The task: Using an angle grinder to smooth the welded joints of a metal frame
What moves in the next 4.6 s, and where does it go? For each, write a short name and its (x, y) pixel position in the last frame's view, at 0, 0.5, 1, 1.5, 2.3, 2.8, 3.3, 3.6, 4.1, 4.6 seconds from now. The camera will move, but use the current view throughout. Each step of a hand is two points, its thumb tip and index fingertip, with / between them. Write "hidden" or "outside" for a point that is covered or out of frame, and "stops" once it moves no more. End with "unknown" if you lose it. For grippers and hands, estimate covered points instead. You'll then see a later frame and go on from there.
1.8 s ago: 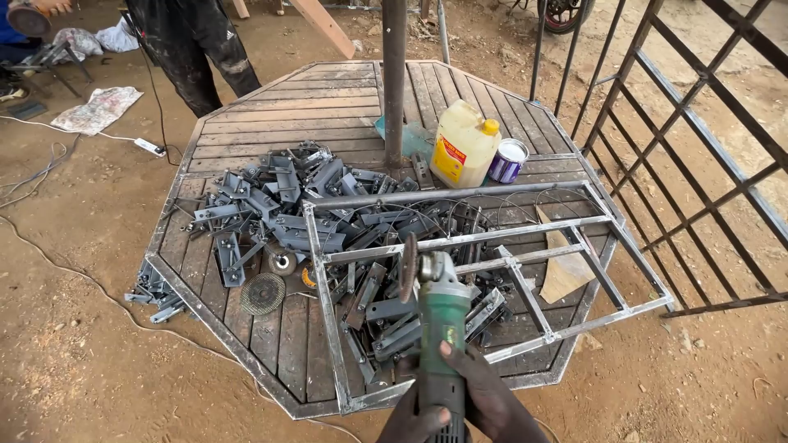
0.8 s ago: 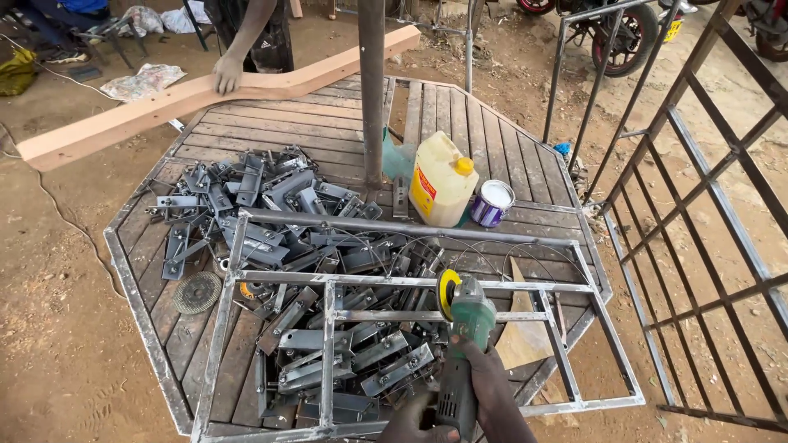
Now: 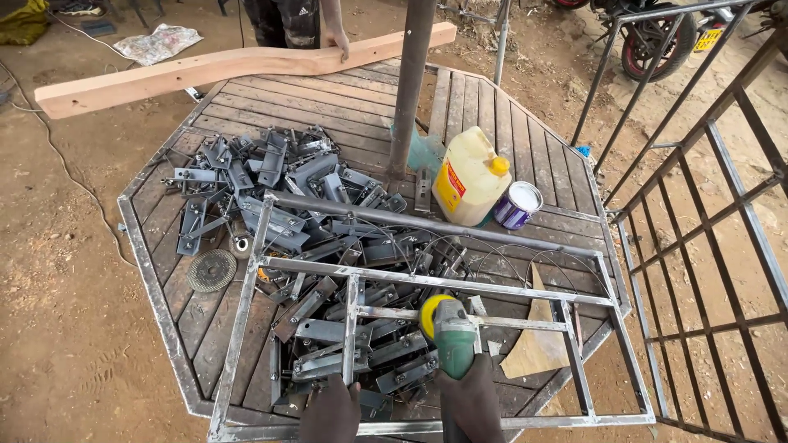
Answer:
green angle grinder with yellow disc: (454, 347) (425, 344) (465, 347) (524, 356) (408, 354) (402, 378) (408, 396) (404, 398) (404, 386) (414, 351)
left hand: (358, 386)/(341, 395) (355, 383)/(344, 396) (357, 382)/(349, 386) (355, 383)/(345, 380) (363, 416)/(335, 419) (234, 383)/(230, 397) (224, 362)/(233, 381) (222, 357)/(241, 374) stops
right hand: (439, 374)/(464, 369) (410, 373)/(435, 365) (446, 372)/(468, 368) (504, 370)/(526, 377) (392, 382)/(423, 365) (399, 411)/(413, 383) (407, 434)/(426, 404) (402, 433)/(420, 399) (402, 421)/(419, 389) (402, 375)/(429, 367)

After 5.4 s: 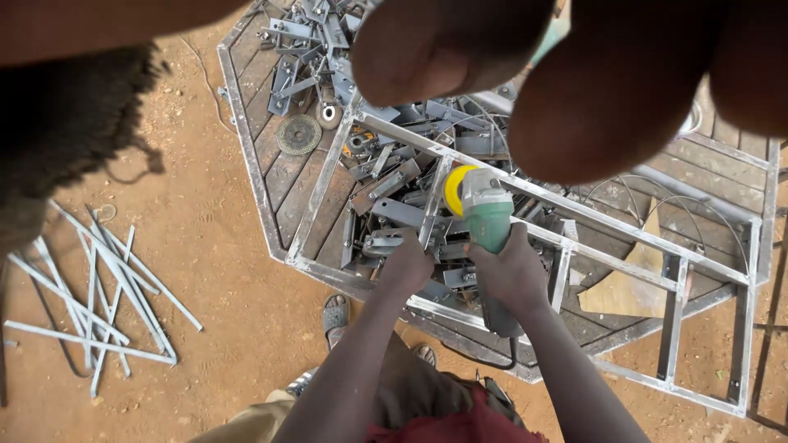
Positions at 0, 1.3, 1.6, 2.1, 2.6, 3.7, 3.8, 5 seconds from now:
green angle grinder with yellow disc: (489, 225) (559, 257) (613, 284) (523, 260) (679, 314) (695, 326) (699, 321) (609, 240)
left hand: (427, 254)/(410, 236) (427, 257)/(418, 250) (430, 232)/(415, 240) (423, 225)/(413, 236) (427, 222)/(413, 238) (429, 225)/(415, 242) (431, 224)/(412, 238) (430, 270)/(408, 276)
right hand: (468, 247)/(502, 237) (528, 269)/(565, 270) (578, 290)/(611, 301) (502, 281)/(535, 275) (648, 319)/(680, 333) (661, 324)/(690, 341) (662, 317)/(691, 336) (581, 250)/(614, 259)

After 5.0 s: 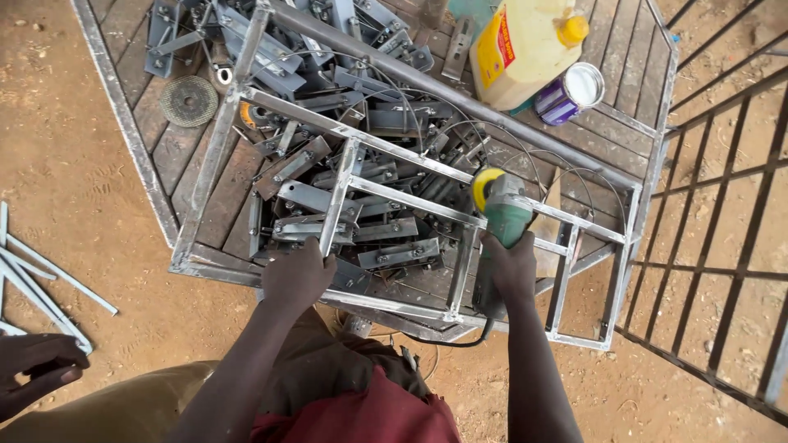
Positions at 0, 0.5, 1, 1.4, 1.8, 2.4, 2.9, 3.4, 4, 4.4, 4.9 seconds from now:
green angle grinder with yellow disc: (506, 221) (602, 251) (576, 248) (476, 209) (341, 153) (285, 101) (290, 92) (283, 91) (259, 112) (285, 171) (277, 232)
welded metal frame: (428, 207) (429, 205) (427, 205) (431, 205) (425, 207) (418, 207) (411, 191) (411, 193) (404, 209) (403, 213) (413, 220)
left hand: (336, 261)/(316, 266) (336, 257)/(314, 260) (335, 258)/(311, 259) (337, 260)/(315, 260) (335, 257)/(317, 260) (332, 257)/(322, 261) (225, 198)/(221, 212) (216, 205)/(237, 219) (220, 215)/(240, 241) (152, 258)/(219, 237) (176, 313)/(238, 266)
right hand: (480, 233)/(511, 237) (574, 249)/(596, 261) (549, 251)/(572, 260) (455, 228)/(485, 222) (324, 183)/(363, 160) (268, 138)/(311, 100) (278, 130)/(315, 98) (263, 124)/(307, 94) (233, 154)/(283, 113) (282, 211)/(306, 170) (280, 271)/(295, 221)

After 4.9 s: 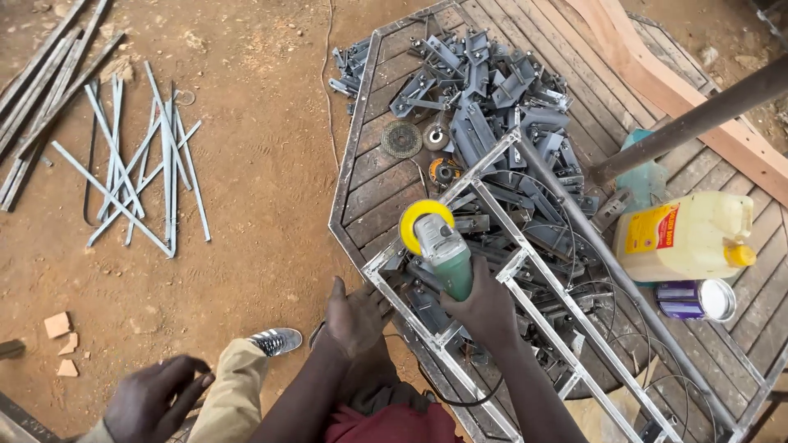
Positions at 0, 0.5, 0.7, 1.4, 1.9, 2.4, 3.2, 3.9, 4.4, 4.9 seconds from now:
green angle grinder with yellow disc: (451, 266) (429, 285) (433, 283) (412, 287) (426, 280) (424, 286) (454, 276) (466, 290) (414, 394) (390, 378)
left hand: (333, 276)/(387, 270) (341, 304)/(388, 294) (341, 306)/(389, 296) (343, 307)/(390, 294) (343, 306)/(387, 296) (342, 307)/(386, 297) (340, 301)/(388, 297) (328, 267)/(373, 274) (367, 219)/(375, 250) (371, 228)/(375, 249)
right hand: (439, 295)/(465, 266) (422, 311)/(446, 276) (425, 310)/(449, 276) (404, 316)/(426, 278) (415, 307)/(441, 272) (419, 314)/(438, 278) (446, 300)/(467, 268) (443, 314)/(475, 298) (387, 408)/(414, 414) (363, 386)/(396, 393)

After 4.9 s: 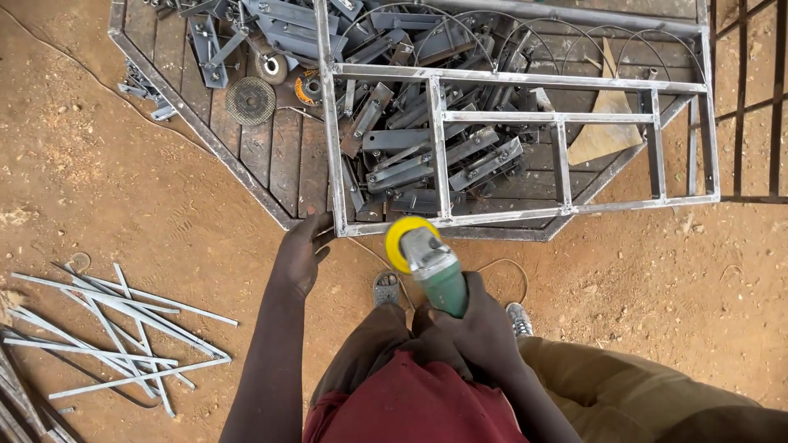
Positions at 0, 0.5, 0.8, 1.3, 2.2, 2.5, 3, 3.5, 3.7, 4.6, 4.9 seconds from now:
green angle grinder with yellow disc: (443, 284) (513, 271) (503, 256) (491, 254) (485, 250) (485, 256) (485, 250) (486, 254) (519, 258) (602, 260) (600, 256)
welded metal frame: (517, 117) (520, 115) (524, 108) (523, 112) (523, 103) (521, 104) (526, 109) (531, 106) (531, 106) (553, 109) (527, 114)
left hand: (311, 207)/(335, 214) (335, 192)/(336, 203) (328, 169)/(331, 188) (326, 180)/(340, 194) (335, 166)/(346, 192) (334, 166)/(353, 189) (336, 172)/(354, 186) (341, 162)/(359, 178) (342, 164)/(358, 181) (500, 187)/(495, 176) (504, 217)/(496, 201)
right hand: (432, 312)/(458, 287) (496, 291)/(524, 286) (483, 279)/(515, 260) (477, 279)/(506, 260) (476, 277)/(500, 266) (476, 282)/(499, 268) (469, 274)/(497, 262) (469, 276)/(499, 264) (496, 267)/(525, 267) (590, 272)/(603, 268) (592, 273)/(606, 267)

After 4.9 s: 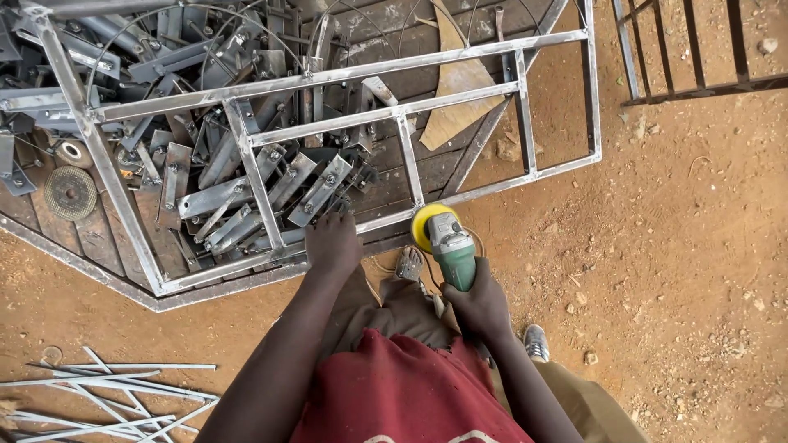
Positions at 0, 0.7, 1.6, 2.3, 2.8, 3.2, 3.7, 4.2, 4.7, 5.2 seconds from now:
green angle grinder with yellow disc: (456, 262) (449, 268) (464, 249) (466, 257) (463, 262) (460, 260) (460, 249) (475, 251) (570, 238) (487, 252)
welded metal frame: (347, 121) (350, 121) (350, 121) (348, 121) (350, 121) (351, 121) (353, 120) (349, 122) (333, 101) (319, 97)
left hand: (359, 240)/(349, 224) (346, 236)/(345, 233) (356, 240)/(347, 233) (357, 239)/(349, 233) (358, 239)/(349, 230) (358, 239)/(349, 231) (358, 240)/(350, 231) (365, 239)/(350, 230) (344, 220)/(322, 220) (330, 216)/(312, 206)
right hand: (444, 288)/(469, 269) (440, 295)/(460, 269) (455, 277)/(479, 256) (458, 284)/(480, 265) (455, 291)/(475, 271) (450, 286)/(473, 269) (445, 271)/(473, 255) (457, 271)/(485, 258) (537, 247)/(570, 249) (465, 271)/(493, 260)

